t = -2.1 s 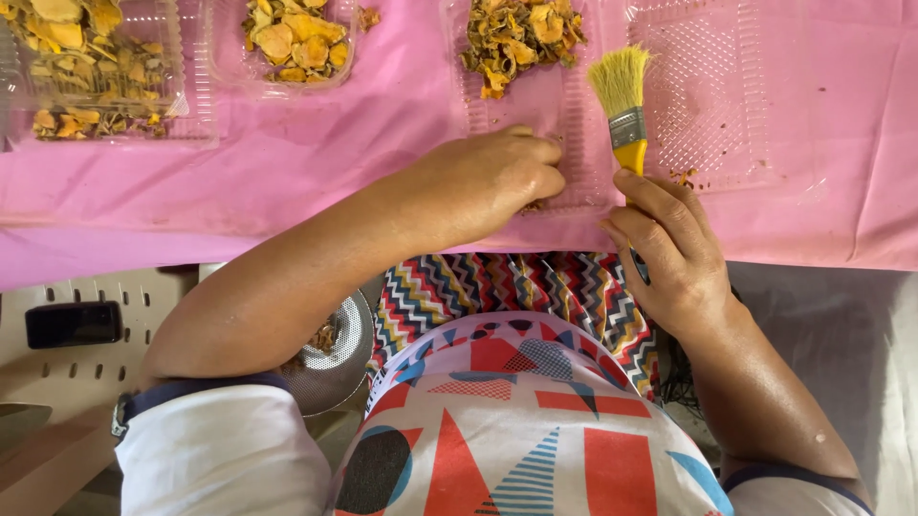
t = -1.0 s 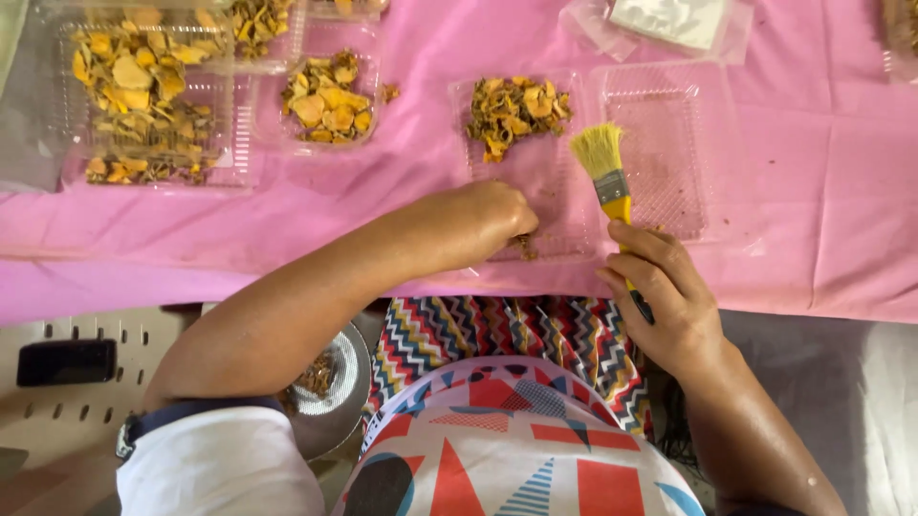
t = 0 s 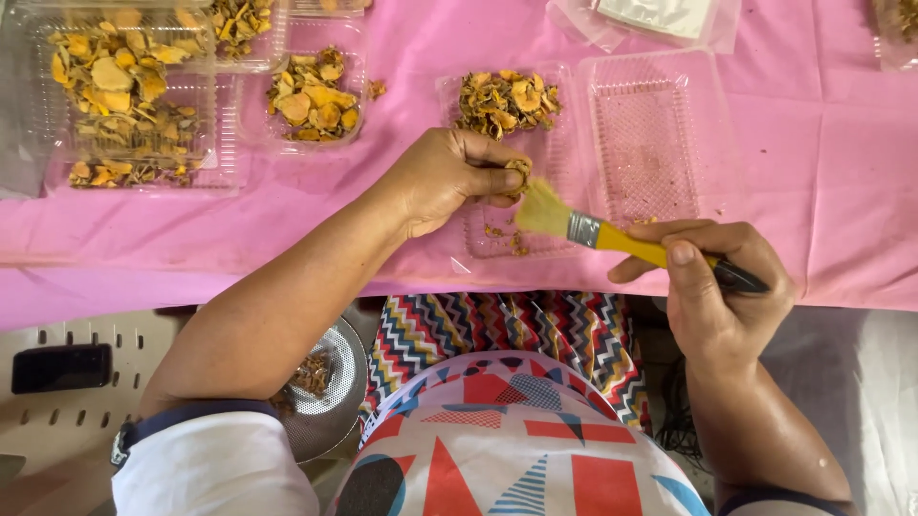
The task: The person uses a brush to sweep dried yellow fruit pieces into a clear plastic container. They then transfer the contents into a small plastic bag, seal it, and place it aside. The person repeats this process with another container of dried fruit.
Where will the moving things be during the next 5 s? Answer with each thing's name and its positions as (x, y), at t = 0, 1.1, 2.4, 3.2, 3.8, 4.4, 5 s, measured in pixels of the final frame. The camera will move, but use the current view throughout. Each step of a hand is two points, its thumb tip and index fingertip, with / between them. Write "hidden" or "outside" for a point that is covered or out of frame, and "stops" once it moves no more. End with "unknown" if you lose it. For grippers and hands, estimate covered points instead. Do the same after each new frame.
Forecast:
yellow paintbrush: (631, 247) (670, 238) (646, 223) (621, 230) (599, 193) (593, 196) (592, 201)
dried yellow fruit slice: (518, 172) (484, 78) hidden hidden hidden hidden hidden
left hand: (518, 183)/(526, 163) (430, 99)/(458, 96) (491, 238)/(481, 254) (500, 253)/(498, 265) (485, 252)/(483, 265) (505, 265)/(500, 278) (529, 264)/(526, 279)
right hand: (677, 245)/(666, 248) (717, 254)/(711, 251) (676, 243)/(680, 240) (648, 254)/(651, 254) (584, 251)/(581, 237) (573, 252)/(571, 241) (566, 254)/(566, 240)

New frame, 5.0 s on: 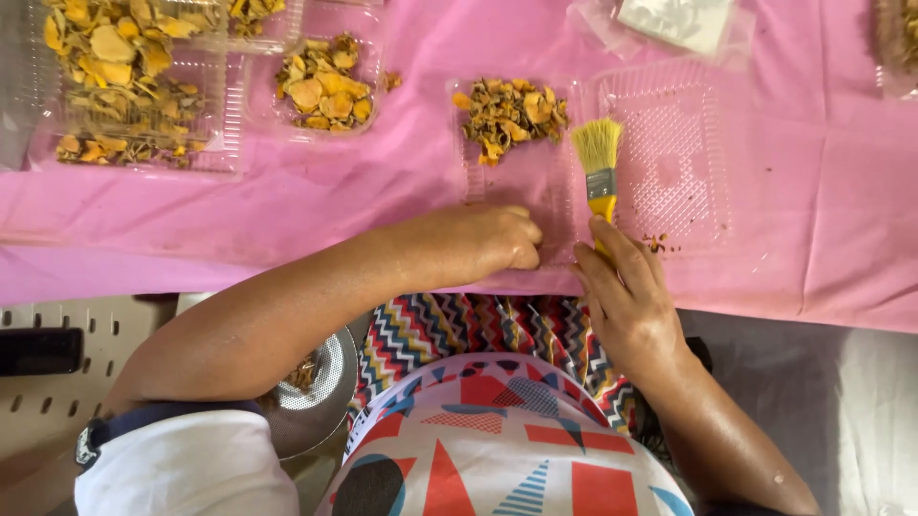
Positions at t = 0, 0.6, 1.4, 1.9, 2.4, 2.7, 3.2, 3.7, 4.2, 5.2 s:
yellow paintbrush: (602, 209) (686, 228) (688, 240) (541, 239) (705, 199) (712, 211) (747, 228) (627, 228) (697, 180) (724, 79)
clear clamshell container of dried fruit: (588, 169) (588, 169) (588, 169) (587, 173) (647, 145) (648, 139) (642, 135) (620, 140) (545, 162) (567, 127)
left hand: (535, 268)/(531, 283) (539, 198)/(552, 189) (481, 97)/(523, 89) (445, 104)/(473, 114) (498, 250)/(522, 212) (502, 174)/(526, 146) (480, 169)/(534, 145) (510, 170)/(574, 108) (520, 253)/(524, 245) (540, 225)/(555, 227)
right hand: (573, 261)/(574, 247) (728, 286)/(733, 256) (721, 273)/(722, 260) (547, 302)/(540, 273) (710, 226)/(711, 211) (727, 231)/(728, 219) (761, 265)/(757, 261) (623, 288)/(606, 269) (714, 225)/(709, 201) (738, 75)/(782, 32)

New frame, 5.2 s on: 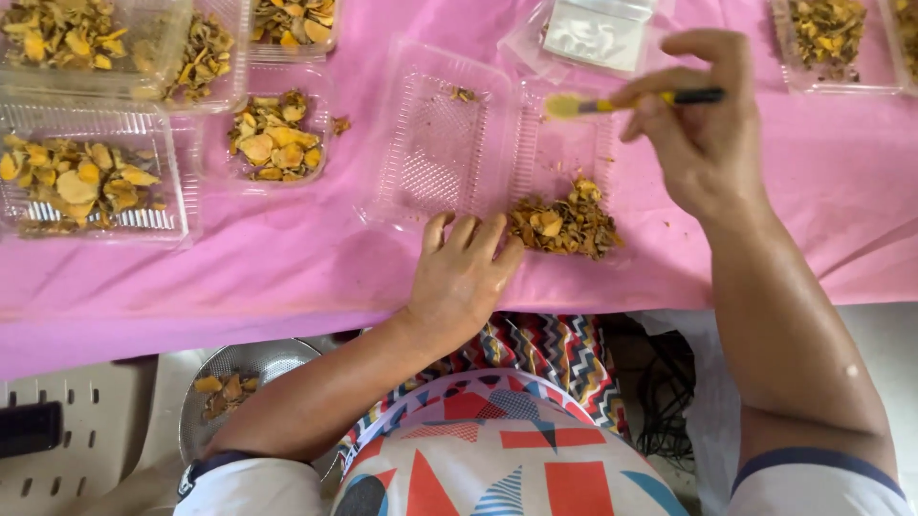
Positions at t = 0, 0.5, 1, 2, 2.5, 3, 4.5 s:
yellow paintbrush: (628, 102) (717, 129) (654, 184) stops
clear clamshell container of dried fruit: (505, 155) (490, 148) stops
small clear plastic bag: hidden hidden hidden outside (545, 18) outside (583, 7)
left hand: (494, 247)/(508, 248) (475, 246)/(494, 228) (502, 250)/(494, 232) (556, 21)/outside (505, 55)/(518, 41) (544, 31)/outside (524, 76)/outside
right hand: (643, 96)/(669, 58) (779, 132)/(768, 94) (717, 142)/(695, 127) outside (574, 45)/outside outside (633, 14)/outside

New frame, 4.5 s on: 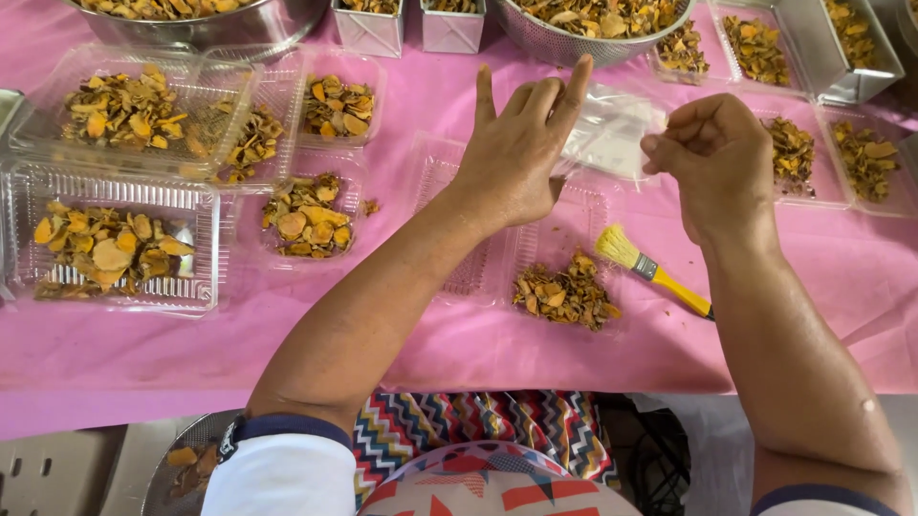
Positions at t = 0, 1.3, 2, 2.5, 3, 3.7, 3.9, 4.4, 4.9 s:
yellow paintbrush: (657, 275) (657, 275) (657, 275) (657, 275) (658, 218) (635, 212) stops
small clear plastic bag: (602, 132) (588, 140) (581, 158) (555, 170) (549, 173) (542, 180) (541, 183) (537, 189) (537, 192)
pinch of dried fruit pieces: hidden hidden hidden hidden hidden hidden hidden (583, 258) (594, 229)
left hand: (545, 177)/(583, 61) (569, 209)/(613, 95) (552, 212)/(569, 94) (535, 215)/(564, 112) (527, 223)/(542, 98) (518, 237)/(537, 105) (520, 245)/(536, 111) (513, 250)/(539, 119) (514, 253)/(540, 123)
right hand: (644, 141)/(671, 124) (648, 130)/(645, 127) (660, 122)/(570, 131) (669, 268)/(657, 214) (653, 232)/(642, 207) (557, 303)/(525, 281) (557, 286)/(530, 273) (568, 268)/(548, 247) (604, 241)/(598, 213)

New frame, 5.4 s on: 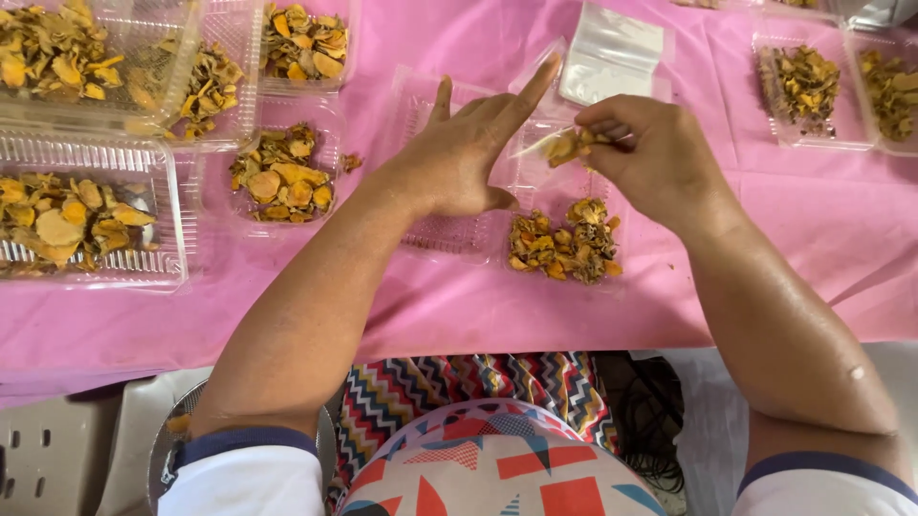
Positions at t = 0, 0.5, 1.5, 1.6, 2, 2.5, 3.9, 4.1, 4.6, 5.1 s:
pinch of dried fruit pieces: (568, 146) (541, 145) (502, 161) (501, 160) (501, 161) (497, 160) hidden hidden hidden hidden
pinch of dried fruit pieces: hidden hidden hidden hidden hidden hidden hidden hidden (542, 234) (644, 162)
left hand: (516, 218)/(549, 64) (524, 209)/(547, 62) (537, 217)/(529, 38) (526, 208)/(532, 37) (532, 215)/(527, 35) (533, 204)/(525, 23) (532, 195)/(519, 36) (528, 194)/(512, 29) stops
right hand: (584, 151)/(575, 121) (553, 153)/(559, 134) (555, 103)/(550, 98) (578, 100)/(568, 70) (611, 245)/(571, 206) (573, 228)/(546, 218) (612, 202)/(603, 190) (555, 259)/(505, 234) (548, 240)/(531, 231) (650, 167)/(643, 134)

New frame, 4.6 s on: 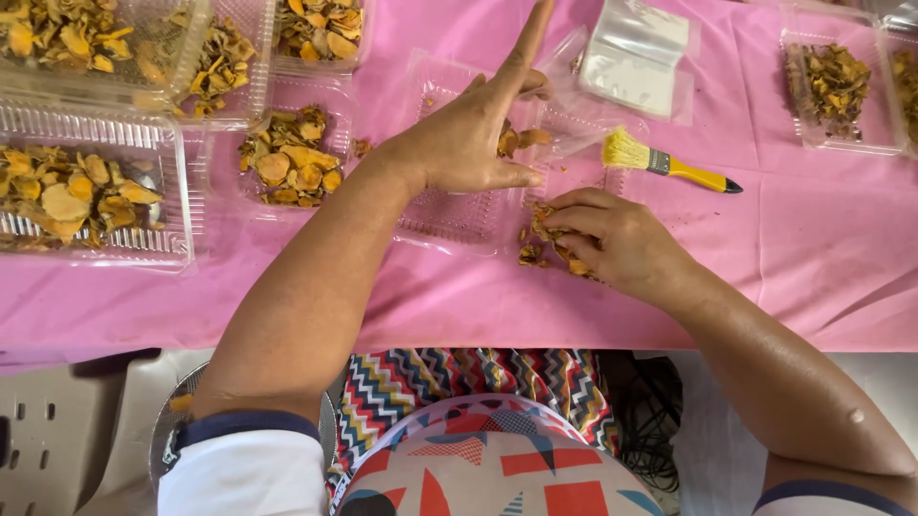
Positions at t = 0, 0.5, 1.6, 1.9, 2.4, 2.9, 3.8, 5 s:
pinch of dried fruit pieces: (554, 229) (664, 158) (514, 136) hidden hidden hidden hidden hidden
pinch of dried fruit pieces: hidden hidden hidden hidden hidden (560, 221) (649, 176) (532, 141)
left hand: (541, 185)/(541, 5) (537, 185)/(536, 8) (535, 179)/(536, 30) (522, 168)/(535, 96) (533, 173)/(544, 95) (536, 175)/(531, 15) (532, 179)/(543, 12) (540, 187)/(545, 16)
right hand: (559, 236)/(543, 226) (670, 163)/(665, 129) (559, 129)/(556, 138) (669, 163)/(652, 149) (602, 229)/(578, 204) (591, 236)/(555, 219) (656, 180)/(643, 147) (583, 107)/(559, 92)

